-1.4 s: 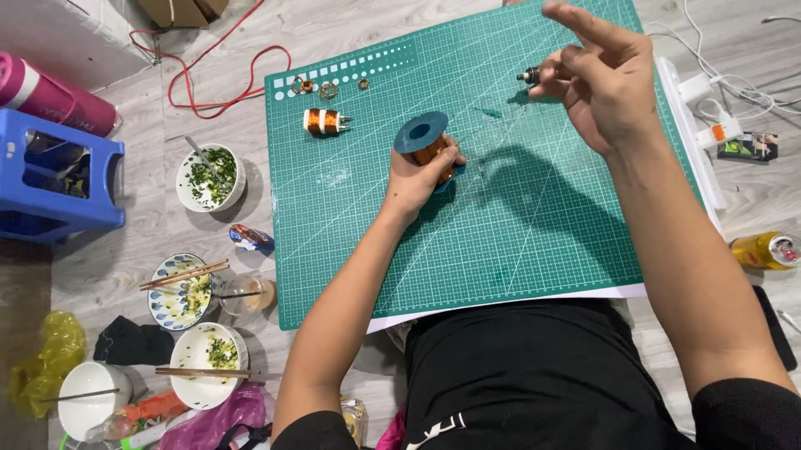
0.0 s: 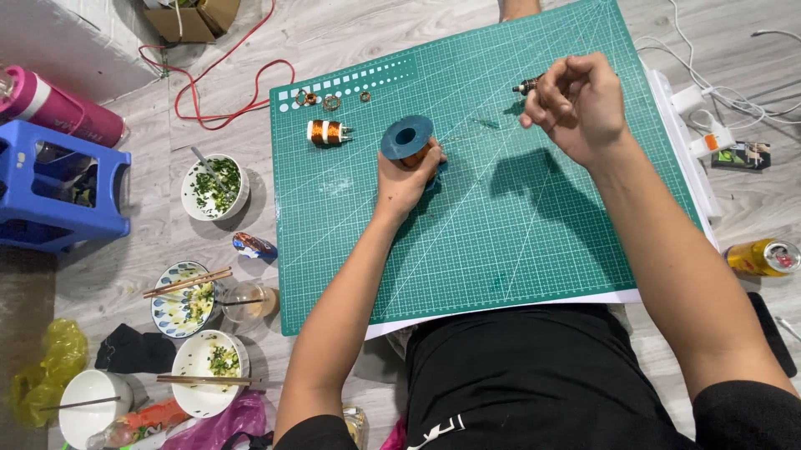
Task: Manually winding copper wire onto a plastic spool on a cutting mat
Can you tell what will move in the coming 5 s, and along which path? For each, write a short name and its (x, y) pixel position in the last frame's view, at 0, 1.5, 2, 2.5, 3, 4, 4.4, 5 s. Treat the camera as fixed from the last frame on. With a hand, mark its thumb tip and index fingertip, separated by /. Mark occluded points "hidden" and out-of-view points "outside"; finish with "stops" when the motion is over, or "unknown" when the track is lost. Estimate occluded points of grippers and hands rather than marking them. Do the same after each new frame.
blue plastic spool of copper wire: (412, 149) (420, 153) (420, 155) (420, 155) (437, 163) (423, 152) (417, 153) (416, 153)
left hand: (442, 150)/(435, 144) (448, 156)/(441, 139) (449, 160)/(441, 143) (450, 162)/(443, 142) (467, 179)/(462, 165) (454, 159)/(449, 149) (444, 157)/(435, 144) (445, 154)/(435, 137)
right hand: (574, 57)/(556, 87) (558, 84)/(522, 27) (564, 92)/(528, 56) (508, 148)/(490, 125) (492, 150)/(489, 136) (548, 122)/(541, 112) (586, 50)/(567, 78) (554, 81)/(563, 69)

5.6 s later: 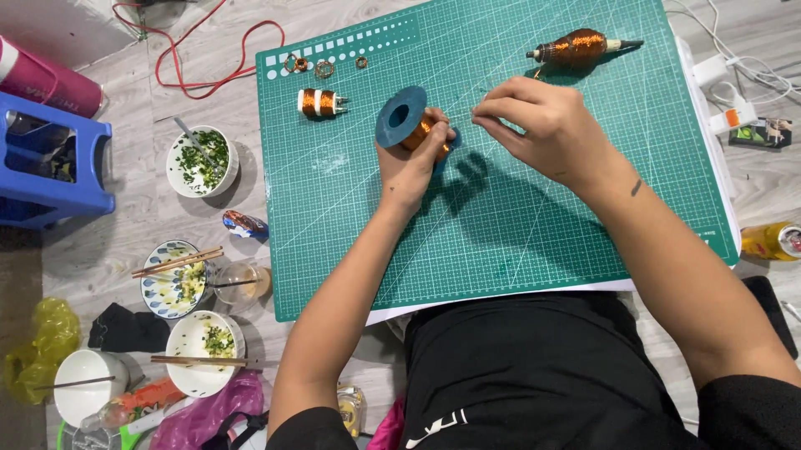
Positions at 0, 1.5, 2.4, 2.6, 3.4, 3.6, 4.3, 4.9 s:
blue plastic spool of copper wire: (414, 127) (404, 125) (396, 123) (394, 121) (397, 128) (399, 128) (395, 125) (385, 127)
left hand: (447, 127)/(439, 113) (445, 127)/(436, 115) (436, 124)/(426, 111) (430, 122)/(418, 110) (432, 145)/(423, 127) (434, 145)/(422, 126) (431, 143)/(424, 122) (412, 146)/(407, 123)
right hand: (481, 119)/(478, 112) (499, 127)/(496, 95) (507, 84)/(514, 83) (516, 78)/(520, 74) (627, 33)/(659, 22) (633, 16)/(681, 21) outside outside

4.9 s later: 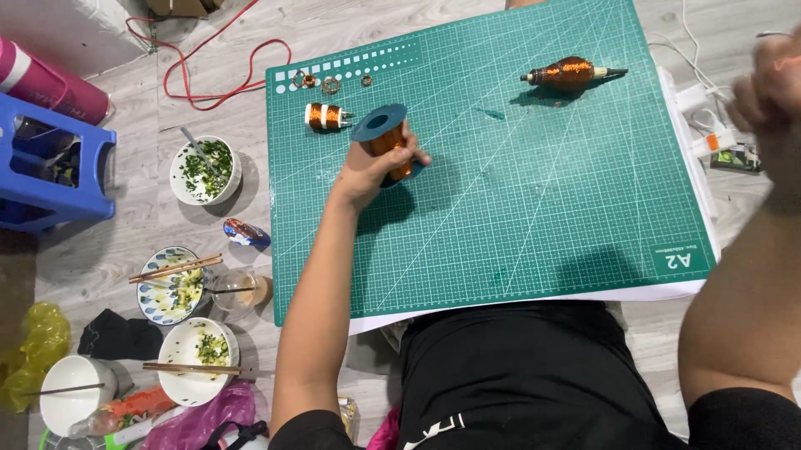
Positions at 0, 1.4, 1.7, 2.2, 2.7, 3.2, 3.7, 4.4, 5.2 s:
blue plastic spool of copper wire: (388, 140) (445, 190) (427, 200) (339, 200) (227, 204) (349, 204) (436, 186) (444, 166) (461, 178)
left hand: (413, 158)/(409, 138) (453, 228)/(451, 210) (440, 240)/(437, 225) (357, 237)/(360, 219) (253, 233)/(252, 211) (363, 243)/(367, 223) (446, 221)/(453, 203) (460, 160)/(460, 145) (447, 155)/(471, 137)
right hand: (774, 66)/(784, 96) (480, 229)/(492, 236) (485, 241)/(541, 263) (533, 243)/(577, 272) (613, 227)/(623, 253) (583, 242)/(589, 175) (490, 229)/(496, 193) (480, 163)/(478, 165) (487, 155)/(472, 154)

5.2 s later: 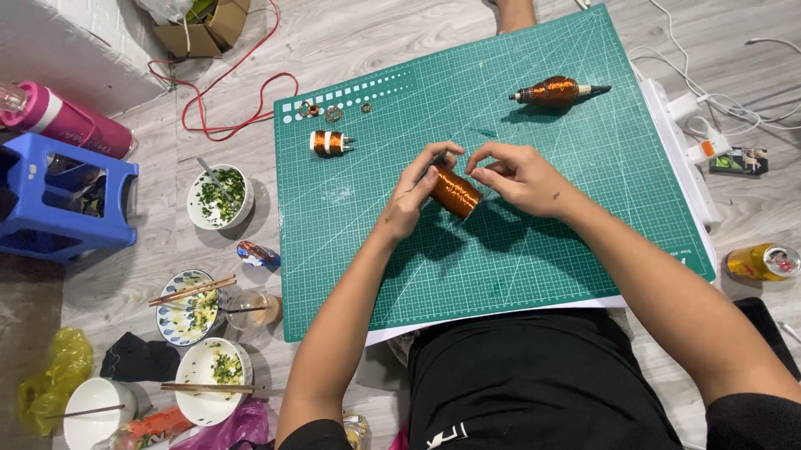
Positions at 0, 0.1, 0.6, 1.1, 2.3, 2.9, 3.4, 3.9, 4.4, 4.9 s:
blue plastic spool of copper wire: (453, 191) (448, 188) (428, 165) (404, 162) (401, 180) (423, 207) (406, 158) (406, 173) (426, 197) (423, 166)
pen-like spindle wound with copper wire: (556, 93) (556, 93) (556, 93) (556, 93) (556, 93) (556, 93) (556, 93) (556, 93) (547, 103) (543, 124)
left hand: (438, 170)/(461, 153) (427, 166)/(455, 155) (425, 156)/(413, 145) (393, 153)/(389, 142) (389, 171)/(398, 149) (419, 193)/(430, 171) (401, 146)/(386, 138) (393, 160)/(398, 145) (417, 182)/(423, 159) (421, 152)/(406, 143)
right hand: (477, 169)/(463, 168) (476, 169)/(461, 174) (467, 194)/(466, 204) (446, 212)/(433, 220) (449, 192)/(430, 199) (448, 176)/(439, 186) (440, 197)/(434, 206) (443, 201)/(444, 205) (461, 157)/(451, 165) (455, 173)/(451, 180)

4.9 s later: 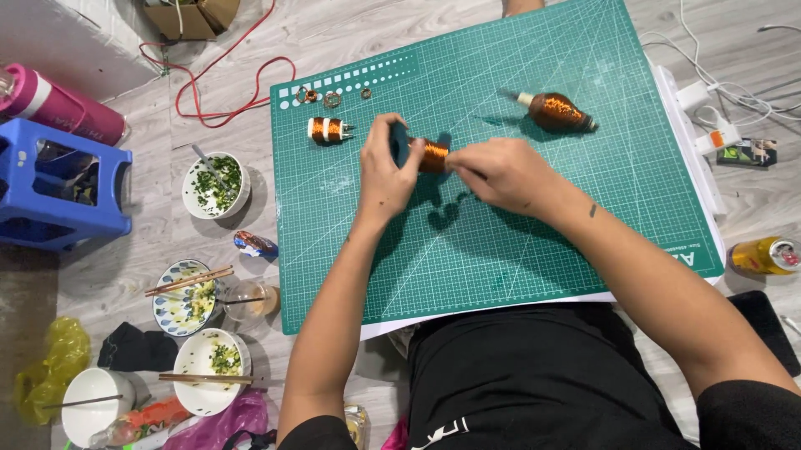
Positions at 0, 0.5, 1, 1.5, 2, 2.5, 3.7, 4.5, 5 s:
blue plastic spool of copper wire: (425, 155) (418, 142) (422, 138) (453, 174) (437, 160) (423, 150) (323, 117) (297, 118) (382, 126)
pen-like spindle wound with copper wire: (553, 111) (536, 108) (549, 113) (549, 113) (549, 113) (549, 113) (544, 113) (563, 79) (572, 79)
left hand: (424, 141)/(408, 130) (409, 137)/(406, 126) (436, 141)/(400, 127) (462, 193)/(436, 155) (456, 181)/(414, 149) (441, 161)/(398, 139) (331, 125)/(301, 122) (303, 131)/(274, 121) (397, 131)/(359, 125)
right hand: (459, 163)/(454, 169) (463, 156)/(464, 162) (458, 155)/(449, 157) (475, 131)/(461, 131) (465, 160)/(468, 164) (461, 169)/(474, 173) (579, 114)/(566, 97) (599, 83)/(587, 46) (423, 172)/(418, 171)

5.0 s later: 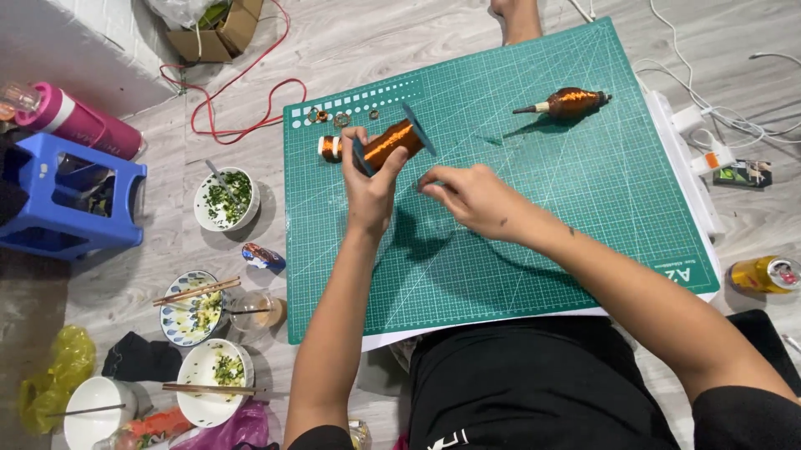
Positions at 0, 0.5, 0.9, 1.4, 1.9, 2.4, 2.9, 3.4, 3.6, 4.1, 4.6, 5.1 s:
blue plastic spool of copper wire: (392, 144) (430, 167) (454, 201) (414, 159) (454, 202) (427, 167) (412, 165) (443, 188) (441, 193) (414, 158) (450, 191) (424, 177)
left hand: (406, 149)/(369, 143) (430, 153)/(414, 151) (441, 185)/(444, 179) (395, 147)/(397, 150) (441, 177)/(443, 176) (413, 147)/(410, 149) (393, 148)/(401, 147) (437, 166)/(431, 167) (433, 170)/(432, 166) (394, 141)/(394, 146) (444, 173)/(438, 168) (408, 158)/(407, 152)
right hand: (429, 189)/(424, 187) (462, 174)/(455, 173) (471, 140)/(463, 150) (457, 201)/(439, 198) (478, 154)/(470, 161) (462, 191)/(454, 192) (464, 194)/(457, 188) (477, 157)/(465, 158) (475, 165)/(462, 164) (457, 191)/(455, 194) (475, 168)/(473, 171) (471, 190)/(468, 192)

